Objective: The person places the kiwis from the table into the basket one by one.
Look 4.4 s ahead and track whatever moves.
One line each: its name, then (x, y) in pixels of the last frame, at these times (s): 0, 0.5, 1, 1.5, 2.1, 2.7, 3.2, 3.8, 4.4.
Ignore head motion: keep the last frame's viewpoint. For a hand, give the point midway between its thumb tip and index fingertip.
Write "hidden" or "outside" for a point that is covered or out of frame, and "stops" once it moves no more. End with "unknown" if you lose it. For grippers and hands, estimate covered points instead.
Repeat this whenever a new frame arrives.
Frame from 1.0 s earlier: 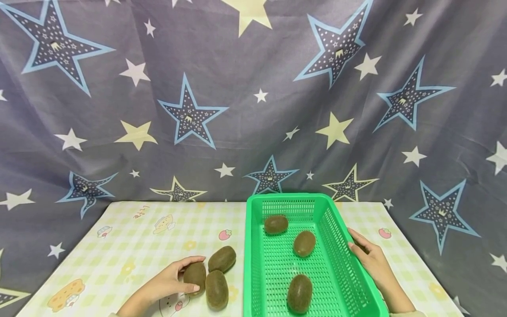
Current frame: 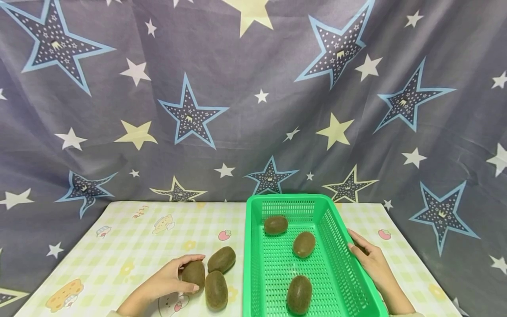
brown kiwi: (193, 276) (196, 268) (200, 262) (207, 258) (220, 251) (232, 246) (243, 243) (254, 242) (266, 258)
left hand: (196, 268) (197, 260) (202, 254) (209, 249) (221, 242) (233, 238) (244, 235) (255, 234) (262, 231)

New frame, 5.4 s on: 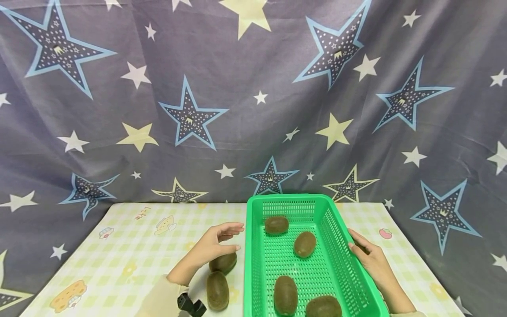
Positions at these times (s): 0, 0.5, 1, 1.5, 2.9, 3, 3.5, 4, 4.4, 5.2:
brown kiwi: (223, 262) (223, 262) (223, 262) (224, 259) (227, 244) (227, 243) (228, 239) (234, 239) (245, 238) (263, 238)
left hand: (236, 234) (226, 241) (221, 245) (223, 252) (227, 237) (227, 236) (227, 231) (234, 231) (244, 231) (263, 231)

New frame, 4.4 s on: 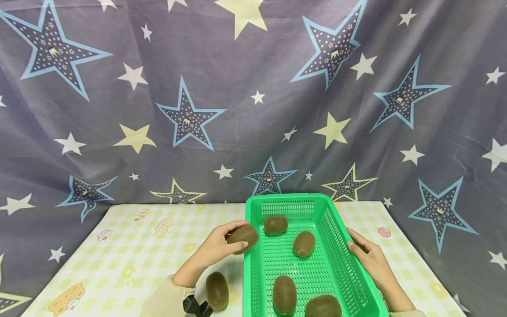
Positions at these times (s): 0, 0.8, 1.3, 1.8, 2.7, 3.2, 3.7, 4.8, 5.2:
brown kiwi: (243, 239) (261, 238) (268, 240) (269, 241) (270, 269) stops
left hand: (242, 231) (262, 231) (268, 234) (268, 238) (248, 234) (233, 245) (222, 255) (220, 283) (220, 286)

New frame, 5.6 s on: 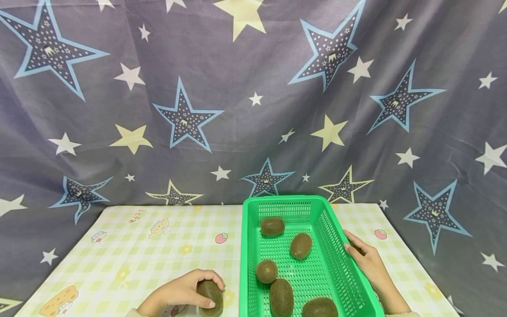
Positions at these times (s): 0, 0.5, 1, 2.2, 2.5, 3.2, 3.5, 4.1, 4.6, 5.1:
brown kiwi: (210, 298) (210, 294) (210, 280) (222, 252) (226, 248) (241, 241) (245, 240) (257, 235) (261, 234) (267, 248)
left hand: (213, 292) (213, 287) (212, 274) (224, 247) (229, 242) (242, 235) (247, 234) (259, 230) (263, 230) (263, 231)

